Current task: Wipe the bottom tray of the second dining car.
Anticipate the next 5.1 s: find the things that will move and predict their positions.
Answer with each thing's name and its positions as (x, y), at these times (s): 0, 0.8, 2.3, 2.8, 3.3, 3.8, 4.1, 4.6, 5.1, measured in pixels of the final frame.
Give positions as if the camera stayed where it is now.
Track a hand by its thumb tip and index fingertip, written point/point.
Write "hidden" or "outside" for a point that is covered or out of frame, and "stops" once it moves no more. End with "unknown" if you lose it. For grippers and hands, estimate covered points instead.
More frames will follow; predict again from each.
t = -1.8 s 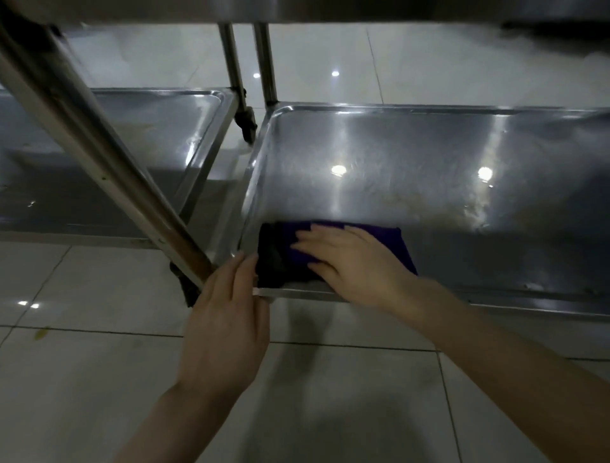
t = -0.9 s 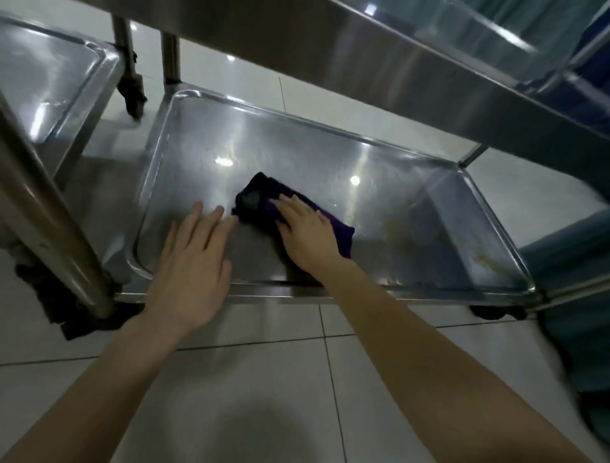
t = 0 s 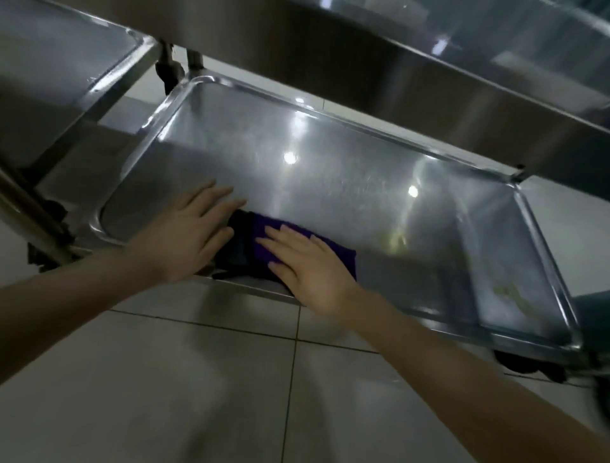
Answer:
purple cloth with dark edge: (284, 250) (353, 198) (407, 287) (432, 244) (465, 233) (500, 247) (488, 256) (496, 294) (497, 293)
left hand: (229, 227)/(233, 201) (303, 244)/(310, 222) (372, 262)/(374, 232) (404, 283)/(401, 250) (454, 294)/(454, 269) (458, 299)/(450, 272) (457, 298)/(445, 271) (462, 300)/(455, 271) (438, 282)/(442, 262)
right hand: (272, 261)/(261, 235) (342, 196)/(338, 179) (393, 292)/(382, 268) (420, 246)/(416, 226) (456, 232)/(453, 214) (492, 247)/(490, 229) (472, 254)/(470, 236) (478, 290)/(475, 266) (486, 294)/(485, 270)

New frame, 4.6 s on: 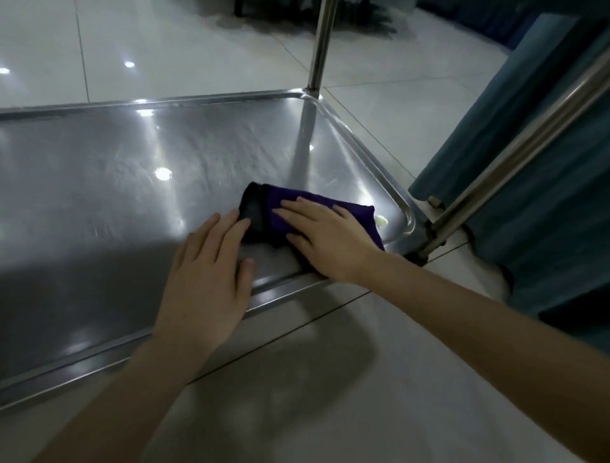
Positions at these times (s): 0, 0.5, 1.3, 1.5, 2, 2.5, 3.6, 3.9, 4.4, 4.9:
purple cloth with dark edge: (310, 220) (312, 217) (222, 209) (175, 222) (143, 229) (108, 259) outside (83, 268) (6, 268) outside
left hand: (249, 257)/(243, 223) (221, 250)/(222, 221) (81, 283)/(87, 243) outside/(1, 275) outside outside outside outside outside outside
right hand: (288, 227)/(277, 201) (300, 227)/(291, 200) (194, 218)/(189, 191) (157, 234)/(143, 206) (132, 246)/(111, 219) (93, 284)/(70, 253) outside (37, 280)/(44, 246) outside outside

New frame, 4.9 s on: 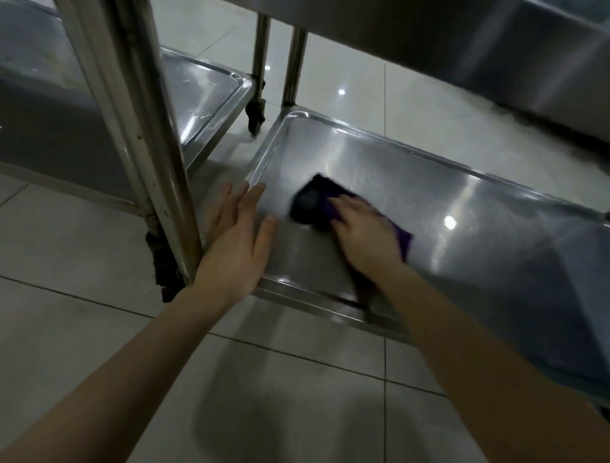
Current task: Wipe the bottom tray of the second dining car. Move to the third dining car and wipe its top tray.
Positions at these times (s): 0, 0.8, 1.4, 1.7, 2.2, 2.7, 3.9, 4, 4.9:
purple cloth with dark edge: (350, 220) (348, 170) (412, 213) (418, 288) (558, 355) (510, 385) hidden hidden hidden
left hand: (268, 214)/(259, 184) (275, 218)/(267, 176) (277, 224)/(266, 175) (291, 238)/(285, 191) (405, 354)/(397, 306) (448, 347)/(426, 317) unknown
right hand: (336, 220)/(333, 197) (326, 168)/(328, 150) (399, 213)/(397, 192) (408, 306)/(393, 274) (547, 370)/(533, 331) (535, 411)/(495, 346) unknown

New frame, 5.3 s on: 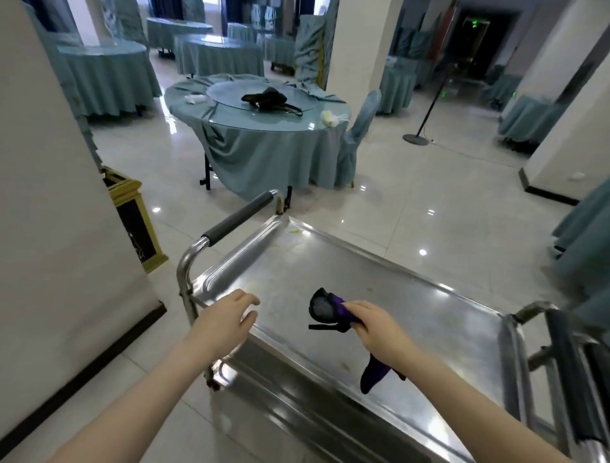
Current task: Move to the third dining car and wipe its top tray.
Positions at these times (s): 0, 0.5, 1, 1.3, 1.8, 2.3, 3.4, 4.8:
purple cloth with dark edge: (348, 319) (266, 291) (240, 309) (260, 263) (274, 259) (281, 271) (304, 299) (348, 313)
left hand: (256, 309)/(261, 300) (214, 261)/(221, 256) (228, 240)/(235, 235) (227, 238)/(233, 237) (225, 239)/(232, 244) (224, 242)/(229, 243) (261, 300)/(267, 286) (296, 302)/(303, 295)
right hand: (353, 320)/(341, 310) (268, 293)/(258, 280) (223, 323)/(225, 307) (245, 261)/(252, 251) (262, 260)/(268, 250) (271, 272)/(276, 261) (293, 301)/(296, 287) (337, 314)/(342, 301)

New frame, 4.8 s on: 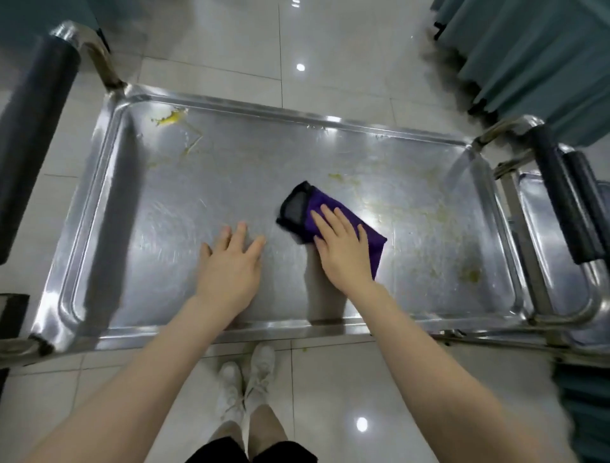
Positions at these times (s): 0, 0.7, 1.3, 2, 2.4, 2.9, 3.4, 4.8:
purple cloth with dark edge: (332, 227) (350, 269) (389, 273) (437, 298) (451, 217) (479, 221) (484, 270) (453, 199)
left hand: (258, 254)/(259, 233) (269, 258)/(267, 236) (322, 260)/(319, 243) (387, 256)/(382, 244) (398, 248)/(391, 233) (409, 268)/(398, 240) (415, 263)/(403, 238) (378, 222)/(378, 216)
right hand: (319, 236)/(315, 213) (341, 285)/(332, 260) (383, 295)/(370, 268) (434, 323)/(420, 294) (442, 227)/(436, 206) (470, 229)/(466, 208) (473, 280)/(468, 256) (444, 211)/(444, 190)

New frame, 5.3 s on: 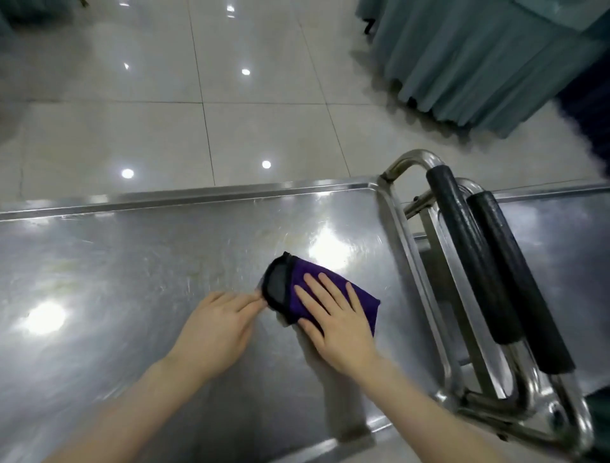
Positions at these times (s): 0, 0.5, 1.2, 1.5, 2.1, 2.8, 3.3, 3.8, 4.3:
purple cloth with dark edge: (318, 296) (299, 233) (223, 309) (232, 221) (172, 231) (139, 239) (75, 240) (14, 251) outside
left hand: (242, 332)/(259, 311) (239, 332)/(254, 317) (108, 353)/(122, 329) (89, 380)/(106, 349) (35, 406)/(61, 370) outside outside outside outside
right hand: (304, 319)/(301, 290) (283, 242)/(285, 217) (210, 331)/(197, 302) (216, 235)/(213, 211) (153, 247)/(151, 221) (109, 258)/(104, 232) (41, 258)/(41, 229) outside outside

